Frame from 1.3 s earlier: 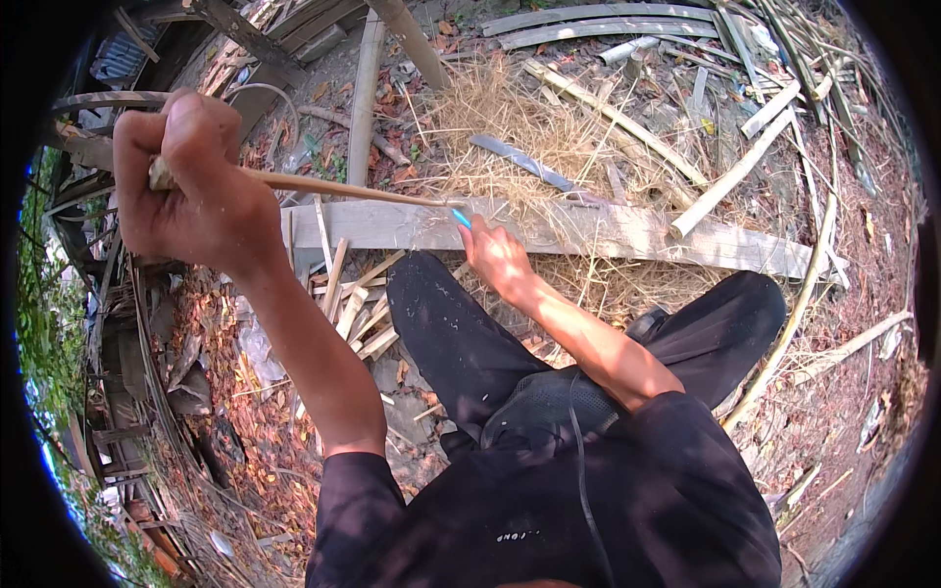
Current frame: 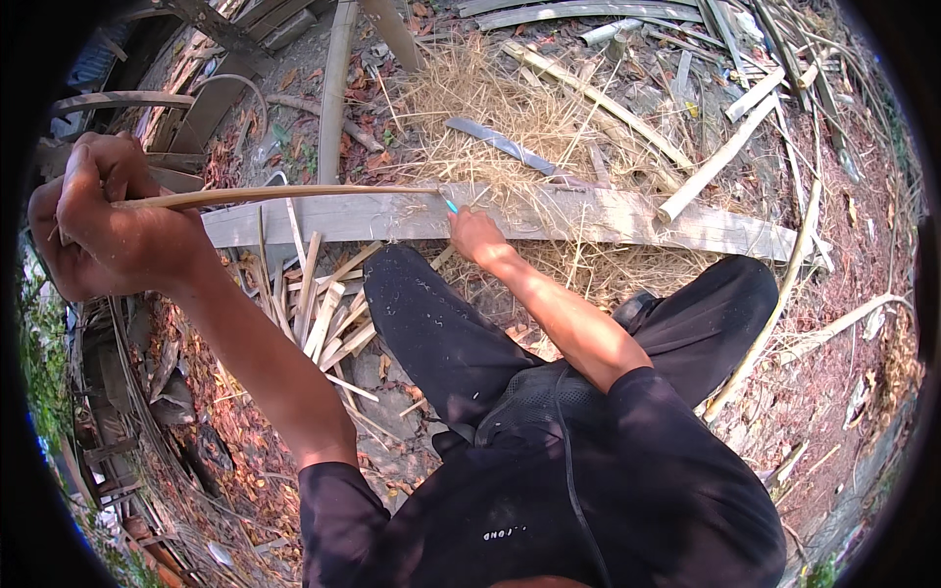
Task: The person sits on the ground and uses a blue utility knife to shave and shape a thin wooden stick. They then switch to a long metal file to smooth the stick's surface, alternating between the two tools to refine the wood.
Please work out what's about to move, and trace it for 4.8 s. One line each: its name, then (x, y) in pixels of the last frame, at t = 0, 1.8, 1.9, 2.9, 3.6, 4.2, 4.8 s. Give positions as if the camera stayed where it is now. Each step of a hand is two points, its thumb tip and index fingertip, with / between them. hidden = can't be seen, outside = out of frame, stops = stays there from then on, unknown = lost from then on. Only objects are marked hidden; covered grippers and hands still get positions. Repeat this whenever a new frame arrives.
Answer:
long pale bamboo strip: (279, 191) (309, 194) (300, 205) (238, 229) (237, 236) (262, 230) (262, 242)
blue utility knife: (450, 206) (552, 230) stops
long metal blade with wooden handle: (518, 153) (527, 150) (517, 154) (501, 101) (435, 133) (434, 156) (439, 183)
left hand: (87, 146)/(101, 191) (85, 188)/(99, 226) (83, 205)/(98, 237) (63, 248)/(83, 273) (77, 233)/(91, 260) (78, 237)/(95, 256) (82, 278)/(87, 296)
right hand: (452, 212)/(466, 220) (563, 152)/(569, 159) (559, 161)/(566, 162) (541, 168)/(565, 170) (474, 239)/(484, 241) (489, 254)/(497, 254) (488, 263)/(500, 272)

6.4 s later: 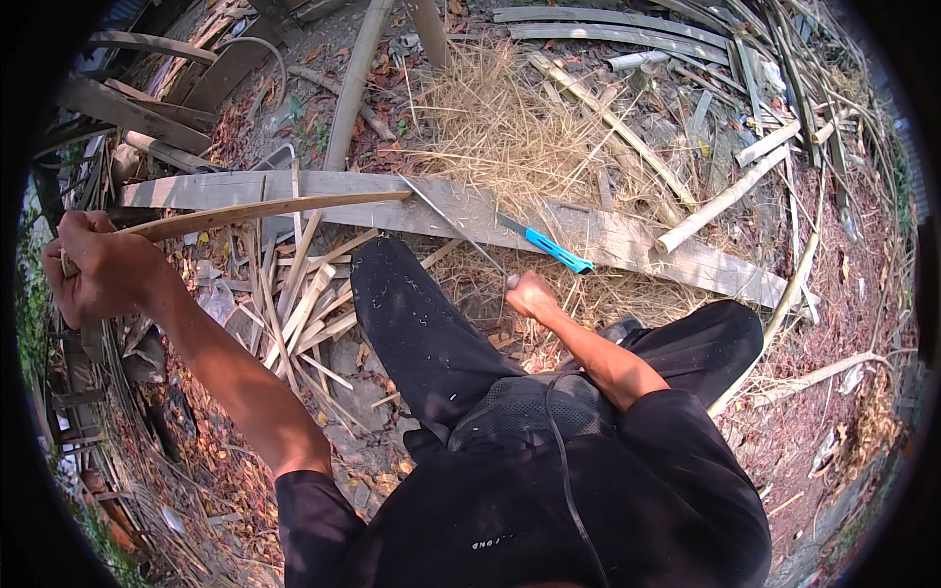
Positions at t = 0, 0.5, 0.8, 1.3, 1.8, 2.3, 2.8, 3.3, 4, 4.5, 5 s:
long pale bamboo strip: (265, 209) (261, 201) (263, 187) (260, 176) (234, 192) (229, 196) (247, 200) (257, 210) (279, 252) (285, 255) (274, 271)
long metal blade with wooden handle: (468, 238) (449, 160) (463, 228) (470, 240) (441, 219) (468, 228) (448, 228) (472, 135) (441, 221) (398, 149) (430, 166)
left hand: (76, 212)/(89, 231) (65, 215)/(85, 225) (75, 186)/(89, 211) (80, 144)/(97, 169) (71, 163)/(94, 200) (89, 143)/(93, 176) (82, 177)/(92, 199) (81, 188)/(92, 215) (90, 317)/(108, 342) (89, 324)/(115, 348) (103, 342)/(121, 365)
right hand: (512, 290)/(514, 289) (471, 262)/(475, 256) (504, 282)/(516, 288) (508, 292)/(514, 296) (486, 283)/(493, 287) (487, 271)/(500, 281) (485, 281)/(499, 281) (473, 236)/(485, 250) (485, 277)/(491, 282) (456, 251)/(466, 253) (477, 261)/(489, 261)

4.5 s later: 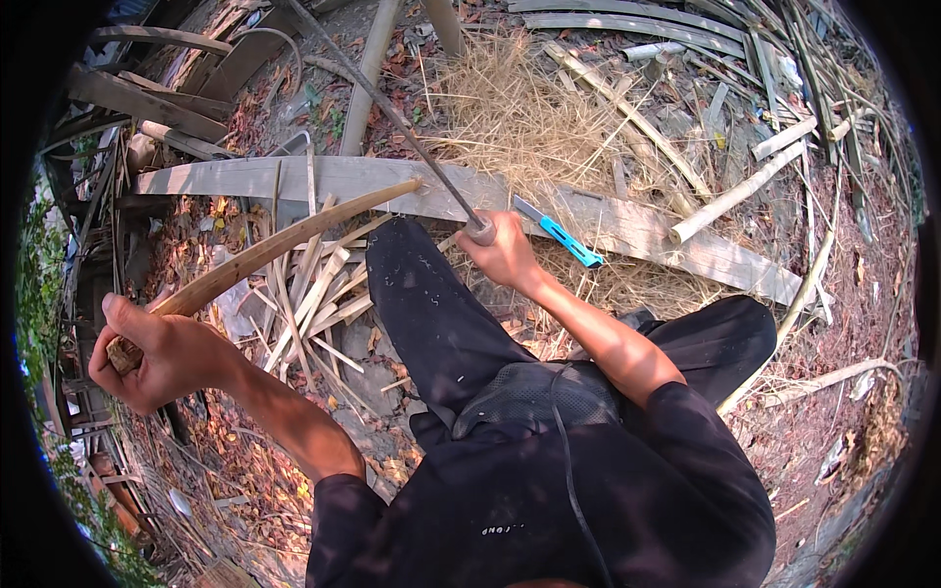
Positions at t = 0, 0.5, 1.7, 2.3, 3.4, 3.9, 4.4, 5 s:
long pale bamboo strip: (294, 235) (283, 251) (281, 225) (264, 228) (261, 225) (255, 218) (254, 216) (244, 209)
long metal blade with wooden handle: (412, 140) (444, 157) (449, 175) (452, 190) (462, 208) (467, 218) (473, 232) (456, 185)
left hand: (100, 293)/(124, 318) (113, 312)/(129, 336) (103, 260)/(112, 286) (97, 278)/(107, 293) (95, 254)/(114, 284) (93, 238)/(108, 270) (91, 225)/(104, 248) (95, 177)/(103, 199)
right hand: (468, 241)/(479, 244) (490, 252)/(502, 253) (492, 266)/(504, 264) (492, 262)/(508, 261) (502, 267)/(515, 270) (501, 277)/(513, 279) (513, 284)/(521, 286) (491, 258)/(503, 257)

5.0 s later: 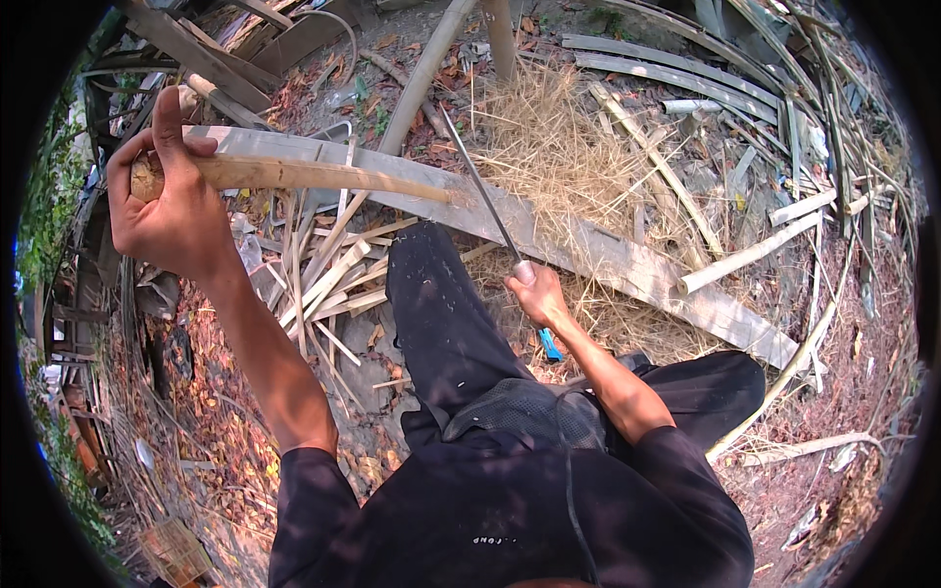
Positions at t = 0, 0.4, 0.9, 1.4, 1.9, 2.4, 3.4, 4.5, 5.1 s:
long pale bamboo strip: (309, 175) (330, 152) (311, 175) (306, 177) (310, 158) (319, 162) (336, 185) (303, 209) (321, 143)
long metal blade with wooden handle: (490, 203) (501, 237) (498, 249) (486, 188) (491, 232) (502, 241) (476, 164) (516, 142) (569, 188)
left hand: (172, 100)/(171, 124) (184, 59)/(185, 89) (163, 101)/(171, 119) (180, 105)/(178, 125) (178, 64)/(181, 101) (192, 77)/(196, 108) (151, 131)/(172, 164) (159, 246)/(186, 232) (195, 65)/(202, 64)
right hand: (509, 278)/(520, 279) (524, 297)/(533, 302) (526, 313)/(536, 316) (506, 277)/(519, 281) (519, 297)/(533, 300) (526, 300)/(534, 306) (501, 273)/(506, 270) (515, 280)/(525, 288) (579, 249)/(595, 247)

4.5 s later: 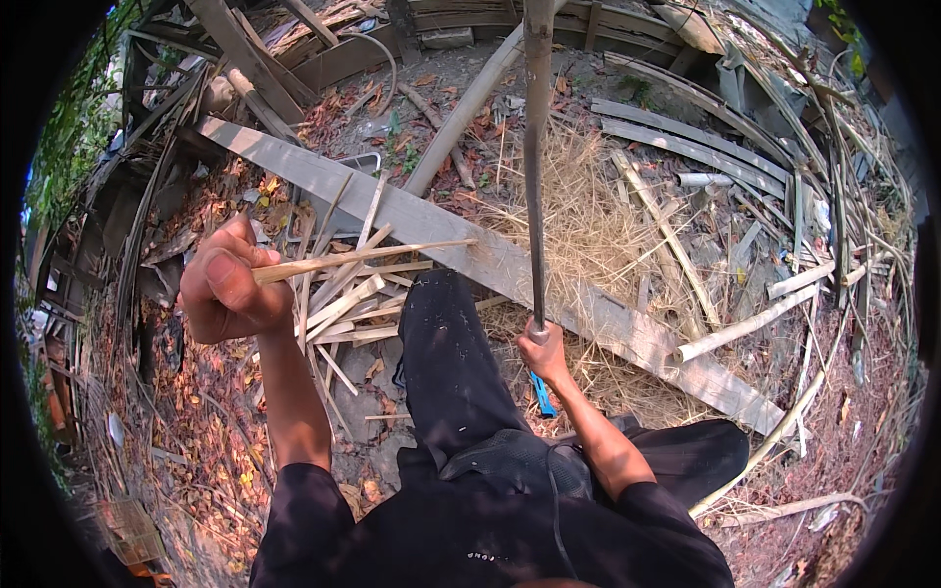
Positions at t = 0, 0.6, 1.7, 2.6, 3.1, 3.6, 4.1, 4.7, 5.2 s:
long pale bamboo strip: (360, 256) (385, 199) (329, 194) (361, 162) (365, 206) (366, 216) (315, 298) (345, 309) (345, 309)
blue utility knife: (540, 391) (540, 391) (533, 381) (521, 377) (527, 370) (528, 374) (537, 376) (715, 261) (658, 253)
long metal blade with wooden handle: (535, 206) (578, 255) (596, 281) stops
brownish bamboo strip: (657, 265) (657, 265) (657, 265) (657, 265) (657, 265) (657, 265) (657, 265) (657, 265) (680, 268)
left hand: (212, 260)/(236, 250) (273, 83)/(277, 83) (220, 133)/(210, 108) (182, 209)/(200, 197) (194, 243)/(210, 230) (186, 259)/(201, 243) (240, 357)/(248, 360) (375, 255)/(376, 270) (379, 347)/(373, 337)
right hand: (519, 338)/(527, 346) (582, 313)/(597, 312) (539, 408)/(550, 390) (520, 402)/(522, 400) (535, 390)/(539, 382) (531, 386)/(541, 385) (537, 390)/(546, 392) (696, 275)/(700, 276) (642, 280)/(647, 278)

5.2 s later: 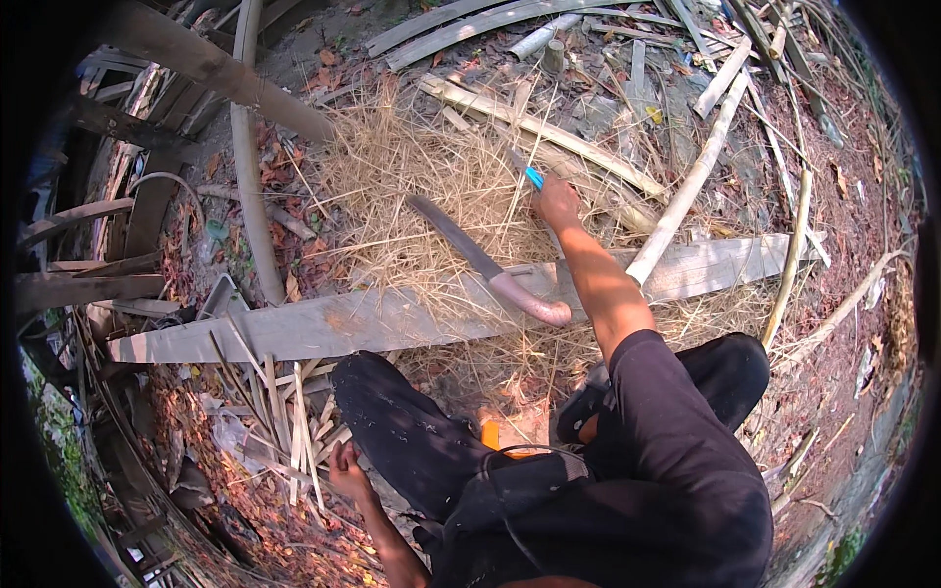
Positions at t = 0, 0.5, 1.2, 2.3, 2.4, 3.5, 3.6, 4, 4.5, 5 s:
blue utility knife: (532, 176) (561, 95) (462, 57) (500, 85) (489, 154) (482, 438) (454, 448) (389, 571) outside (379, 585)
brownish bamboo strip: (573, 176) (570, 125) (361, 20) (179, 424) (203, 441) (315, 532) (314, 530) (304, 554) (309, 569) (321, 574)
left hand: (347, 448)/(338, 441) (311, 430)/(307, 421) (169, 19)/(160, 10) (123, 527)/(109, 500) (144, 534)/(128, 509) outside outside outside outside outside
right hand: (544, 195)/(550, 186) (559, 104)/(572, 102) (456, 67)/(468, 64) (516, 114)/(528, 127) (505, 179)/(511, 191) (500, 473)/(489, 456) (478, 484)/(479, 469) (414, 587)/(401, 570) outside outside/(417, 585)

